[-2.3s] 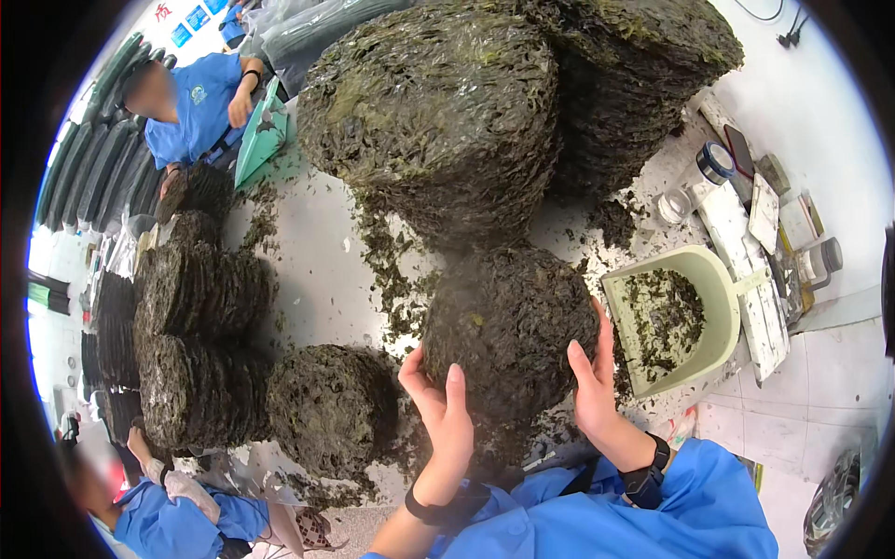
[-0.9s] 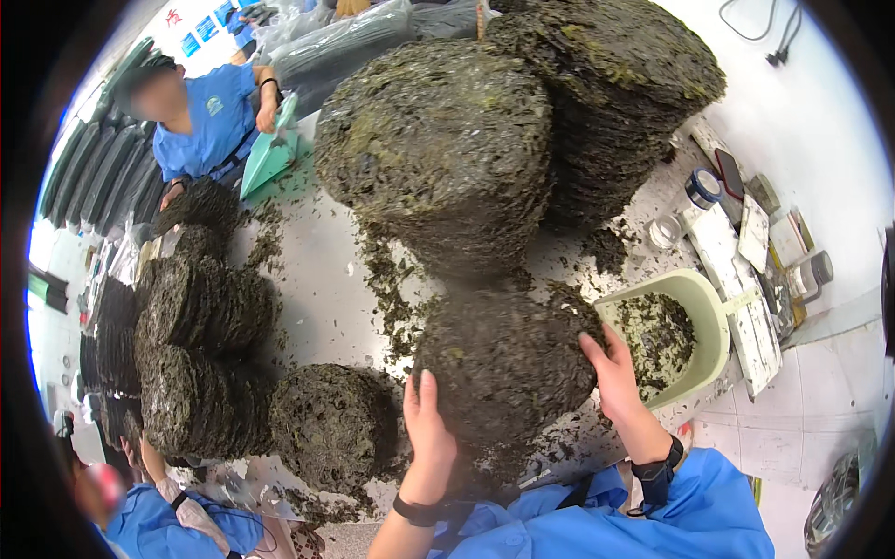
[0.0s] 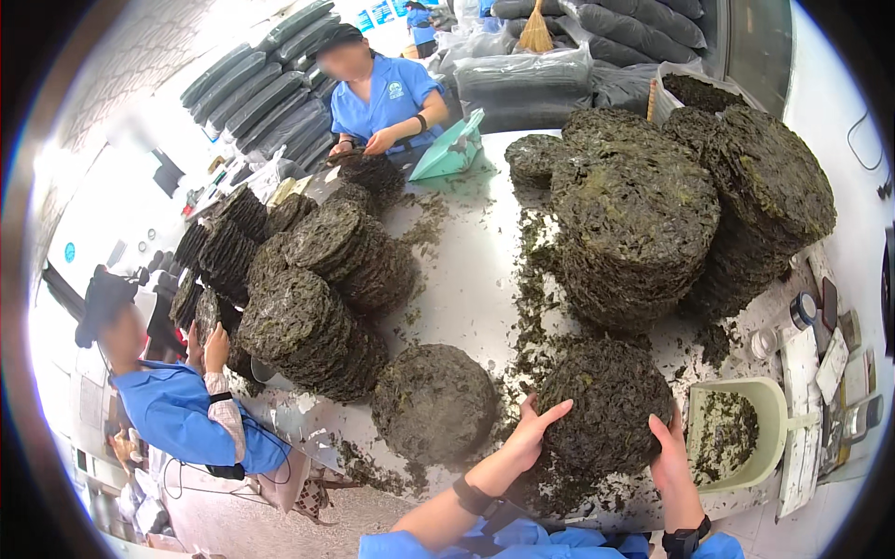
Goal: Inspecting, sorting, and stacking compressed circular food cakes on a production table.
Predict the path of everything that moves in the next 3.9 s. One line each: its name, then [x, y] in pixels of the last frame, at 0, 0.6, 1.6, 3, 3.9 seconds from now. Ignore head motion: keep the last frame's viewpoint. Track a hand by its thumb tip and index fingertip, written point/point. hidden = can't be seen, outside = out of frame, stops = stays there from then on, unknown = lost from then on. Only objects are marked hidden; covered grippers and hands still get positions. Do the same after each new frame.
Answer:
stack of dark round seaweed cakes: [604, 408] [633, 413] [240, 433] [309, 435] [309, 435]
short stack of round seaweed cakes: [434, 404] [434, 404] [434, 404] [437, 405] [464, 401]
left hand: [570, 402]/[534, 395] [593, 423]/[553, 387] [235, 476]/[245, 456] outside [420, 427]/[427, 421]
right hand: [655, 420]/[669, 398] [694, 425]/[691, 401] [542, 450]/[551, 413] [460, 464]/[450, 416] [537, 445]/[535, 439]

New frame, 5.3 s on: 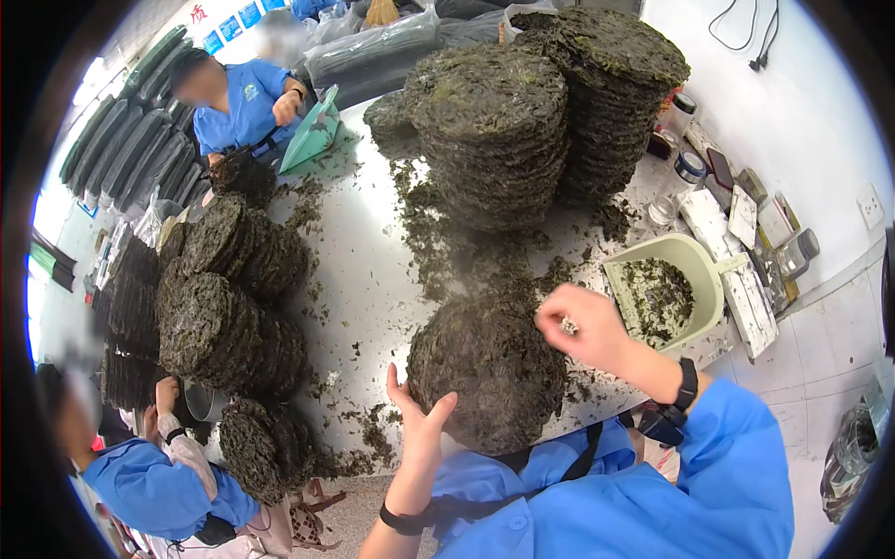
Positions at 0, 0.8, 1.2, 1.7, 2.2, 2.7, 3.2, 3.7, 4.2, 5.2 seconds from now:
short stack of round seaweed cakes: [487, 372] [505, 373] [496, 373] [407, 367] [434, 374] [409, 392] [407, 381] [418, 381] [418, 377] [432, 377]
left hand: [451, 394]/[394, 362] [475, 398]/[405, 362] [455, 395]/[399, 366] [385, 397]/[362, 404] [419, 389]/[396, 392] [422, 396]/[403, 393] [418, 402]/[399, 393] [424, 397]/[405, 388] [422, 399]/[403, 389] [427, 409]/[381, 388]
right hand: [557, 317]/[560, 310] [522, 335]/[526, 330] [648, 300]/[644, 293] [537, 425]/[533, 434] [505, 397]/[494, 359] [493, 429]/[469, 385] [496, 431]/[470, 390] [500, 431]/[477, 388] [497, 429]/[476, 387] [570, 319]/[564, 299]

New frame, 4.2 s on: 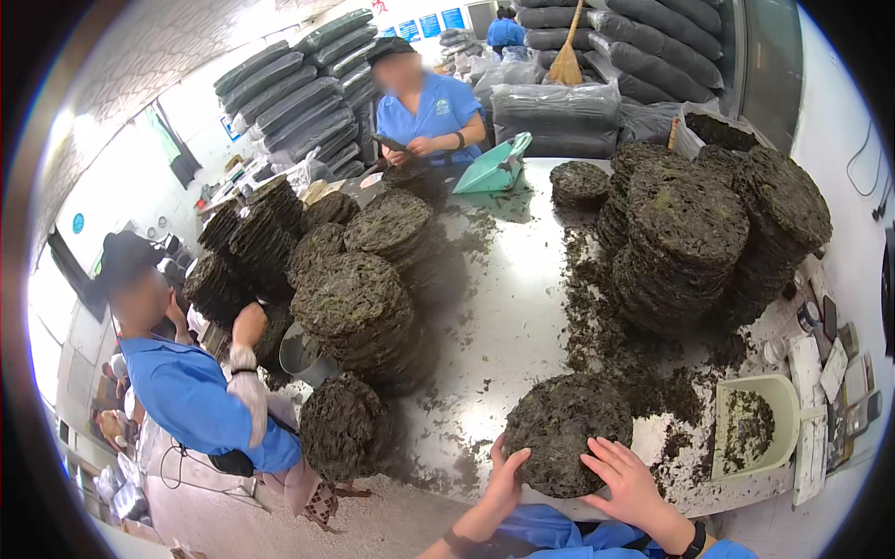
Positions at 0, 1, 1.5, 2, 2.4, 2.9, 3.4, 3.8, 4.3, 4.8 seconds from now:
short stack of round seaweed cakes: [566, 435] [578, 439] [577, 440] [578, 433] [576, 428] [590, 426] stops
round seaweed cake: hidden [659, 381] [662, 408] stops
round seaweed cake: hidden hidden hidden hidden hidden hidden [630, 380] [614, 409] [586, 406] [583, 385]
left hand: [527, 452]/[506, 437] [527, 463]/[494, 430] [526, 460]/[493, 434] [525, 457]/[492, 432] [527, 457]/[494, 430] [532, 461]/[491, 431] [537, 462]/[513, 429] [552, 456]/[551, 439] [552, 449]/[554, 438] [566, 444]/[559, 428]
right hand: [585, 499]/[587, 458] [683, 425]/[684, 407] [693, 428]/[711, 414] [576, 506]/[579, 463] [585, 493]/[582, 461] [581, 501]/[588, 458] [656, 444]/[658, 416] [678, 425]/[660, 419] [676, 432]/[670, 420] [601, 457]/[607, 449]

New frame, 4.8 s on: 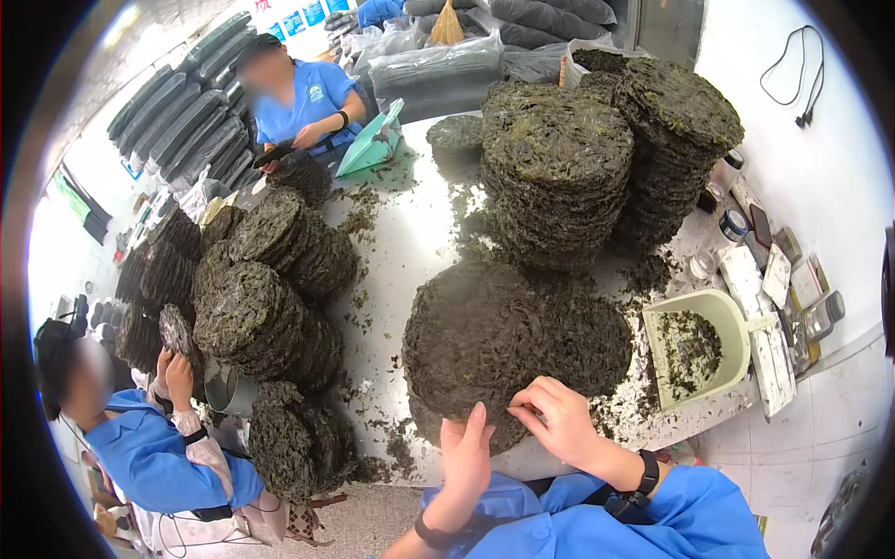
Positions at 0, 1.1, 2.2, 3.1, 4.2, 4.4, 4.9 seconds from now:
short stack of round seaweed cakes: [450, 396] [450, 396] [450, 396] [450, 396] [450, 396] [484, 378] [473, 379]
round seaweed cake: [475, 342] [572, 339] hidden hidden hidden hidden hidden
round seaweed cake: hidden hidden [571, 319] [527, 351] [596, 327] [650, 300] [583, 332]
left hand: [476, 407]/[466, 391] [443, 430]/[391, 407] [487, 423]/[461, 386] [520, 418]/[525, 412] [462, 418]/[449, 391] [428, 413]/[399, 394] [438, 418]/[401, 402]
right hand: [516, 415]/[520, 404] [555, 411]/[555, 371] [613, 358]/[611, 357] [554, 405]/[560, 398] [650, 348]/[641, 346] [692, 336]/[687, 328] [528, 438]/[519, 395]

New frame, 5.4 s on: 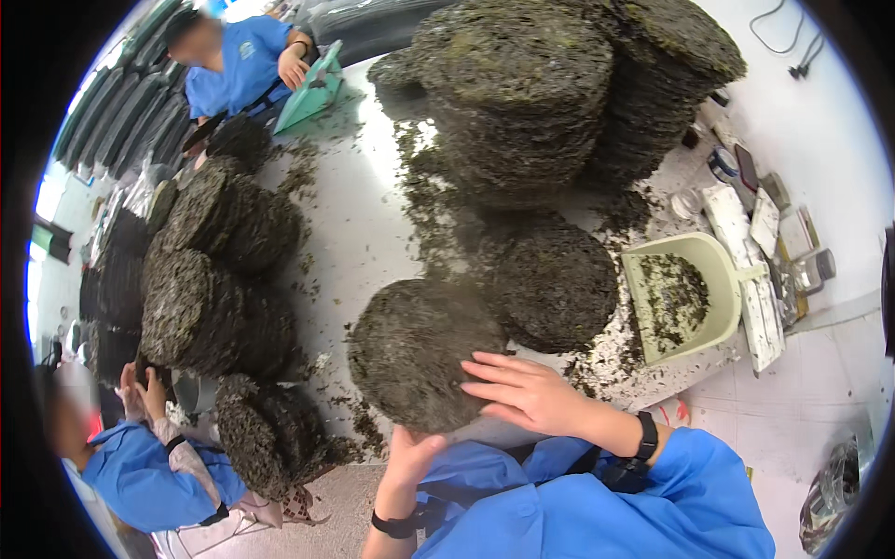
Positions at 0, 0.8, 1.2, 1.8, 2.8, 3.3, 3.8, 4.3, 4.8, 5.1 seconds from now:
short stack of round seaweed cakes: [427, 355] [419, 357] [435, 366] [431, 355] [431, 355] [430, 349] [435, 362] [443, 366] [409, 359] [439, 351]
left hand: [439, 432]/[422, 391] [421, 430]/[407, 404] [461, 451]/[437, 405] [441, 421]/[428, 384] [411, 426]/[372, 403] [415, 417]/[416, 394] [438, 430]/[401, 405] [446, 439]/[400, 409] [415, 423]/[372, 408] [457, 407]/[401, 397]
right hand: [487, 417]/[465, 384] [615, 315]/[617, 305] [510, 408]/[492, 373] [717, 343]/[651, 320] [560, 437]/[505, 363] [487, 412]/[458, 368] [435, 365]/[430, 354] [457, 357]/[462, 349] [585, 342]/[576, 334] [467, 436]/[464, 349]

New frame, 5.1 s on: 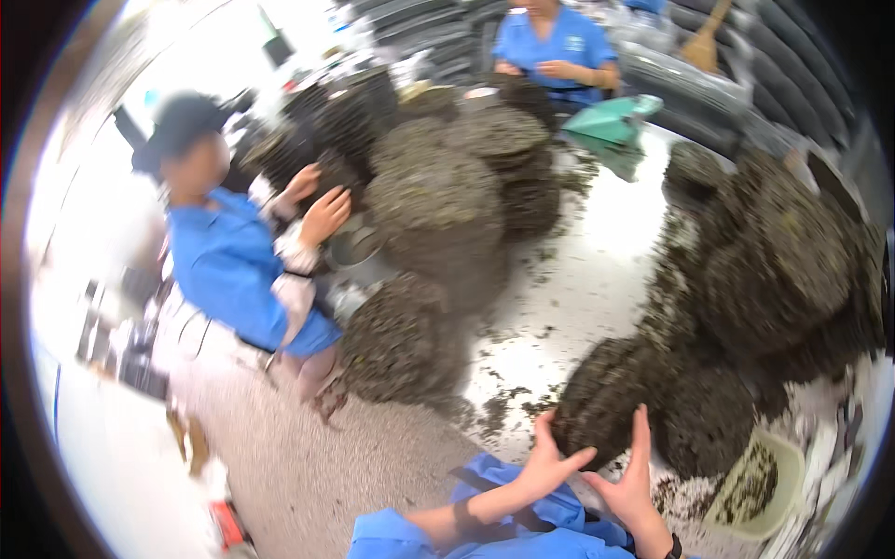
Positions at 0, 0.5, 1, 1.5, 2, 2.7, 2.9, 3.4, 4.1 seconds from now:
short stack of round seaweed cakes: [610, 401] [617, 401] [590, 399] [588, 395] [592, 411] [582, 410] [583, 413] [587, 414] [576, 413]
round seaweed cake: hidden hidden [704, 404] [712, 412] [712, 412] [712, 412] [715, 409] [786, 406] [722, 418]
left hand: [593, 450]/[549, 411] [600, 454]/[575, 407] [576, 452]/[566, 411] [554, 444]/[553, 405] [568, 470]/[567, 422] [551, 453]/[547, 417] [553, 454]/[550, 418] [554, 454]/[547, 423] [551, 448]/[540, 416]
right hand: [584, 475]/[640, 413] [596, 470]/[635, 415] [723, 461]/[731, 445] [683, 463]/[694, 446] [589, 488]/[615, 435] [690, 470]/[712, 440] [684, 470]/[703, 438] [780, 465]/[791, 449] [718, 473]/[724, 464]

